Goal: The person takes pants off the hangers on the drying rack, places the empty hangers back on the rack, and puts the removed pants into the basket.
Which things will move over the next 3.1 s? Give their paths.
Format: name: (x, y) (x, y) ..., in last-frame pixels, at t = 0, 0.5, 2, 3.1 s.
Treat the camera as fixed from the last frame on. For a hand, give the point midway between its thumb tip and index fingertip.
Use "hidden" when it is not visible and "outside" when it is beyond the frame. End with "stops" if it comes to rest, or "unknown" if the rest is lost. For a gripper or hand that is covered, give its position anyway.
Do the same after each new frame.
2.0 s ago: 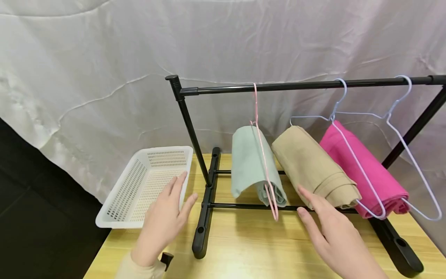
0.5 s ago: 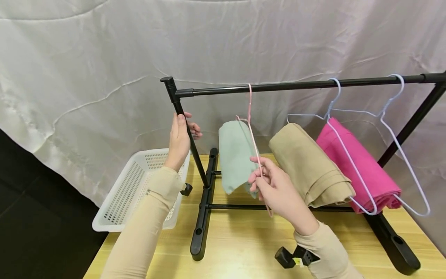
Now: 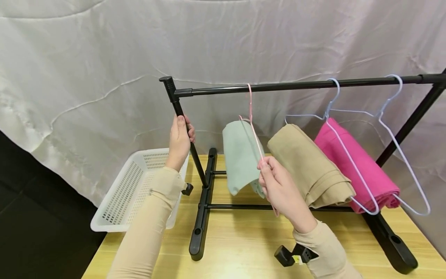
pink wire hanger: (257, 143) (255, 142) (262, 133) (259, 144)
right hand: (260, 166) (260, 167) (266, 161) (267, 178)

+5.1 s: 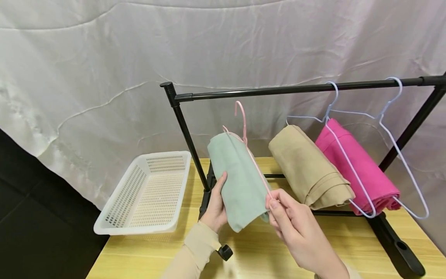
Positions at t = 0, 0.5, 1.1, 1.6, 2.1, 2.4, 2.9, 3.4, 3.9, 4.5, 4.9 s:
mint green pants: (238, 181) (239, 183) (238, 184) (237, 185) (234, 187) (233, 187) (233, 187) (234, 186) (235, 185) (233, 182) (228, 182)
pink wire hanger: (255, 164) (255, 167) (255, 168) (252, 170) (250, 173) (250, 174) (252, 174) (256, 172) (260, 170) (264, 167) (264, 169)
left hand: (232, 173) (234, 175) (233, 175) (236, 175) (234, 176) (232, 176) (232, 171) (237, 171) (238, 167) (235, 164) (226, 160)
right hand: (271, 207) (268, 207) (267, 207) (264, 209) (262, 211) (261, 210) (260, 207) (261, 202) (262, 198) (265, 196) (266, 196)

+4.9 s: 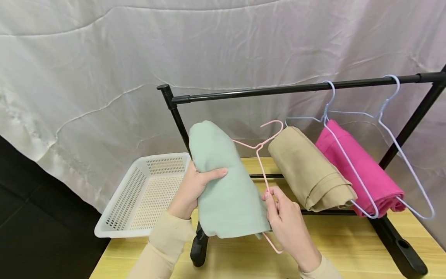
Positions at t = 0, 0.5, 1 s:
mint green pants: (226, 183) (212, 179) (204, 177)
left hand: (224, 161) (205, 156) (191, 156)

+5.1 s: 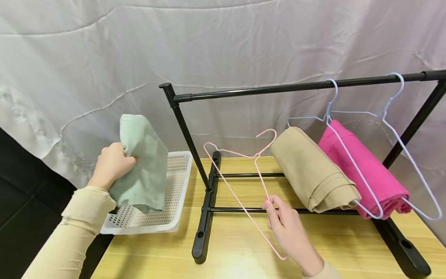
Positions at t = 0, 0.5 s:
mint green pants: (143, 167) (153, 170)

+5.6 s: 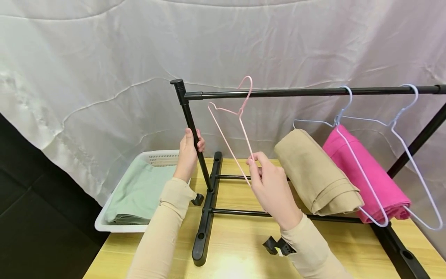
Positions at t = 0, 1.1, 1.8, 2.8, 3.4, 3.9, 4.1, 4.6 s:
pink wire hanger: (238, 135) (230, 139) (229, 141) (230, 142) (230, 144) (230, 151) stops
left hand: (196, 133) (196, 133) (197, 132) (201, 145) (202, 151) (208, 168) (217, 177) (240, 191)
right hand: (249, 162) (236, 166) (238, 173) (245, 179) (246, 181) (251, 187) (259, 189) (296, 189)

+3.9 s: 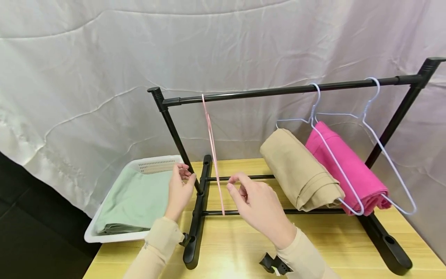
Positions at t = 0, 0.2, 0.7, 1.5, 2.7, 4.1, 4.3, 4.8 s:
left hand: (194, 171) (203, 179) (225, 191) (245, 188) (263, 182) (266, 182) stops
right hand: (230, 186) (237, 187) (270, 184) (318, 169) (326, 158) stops

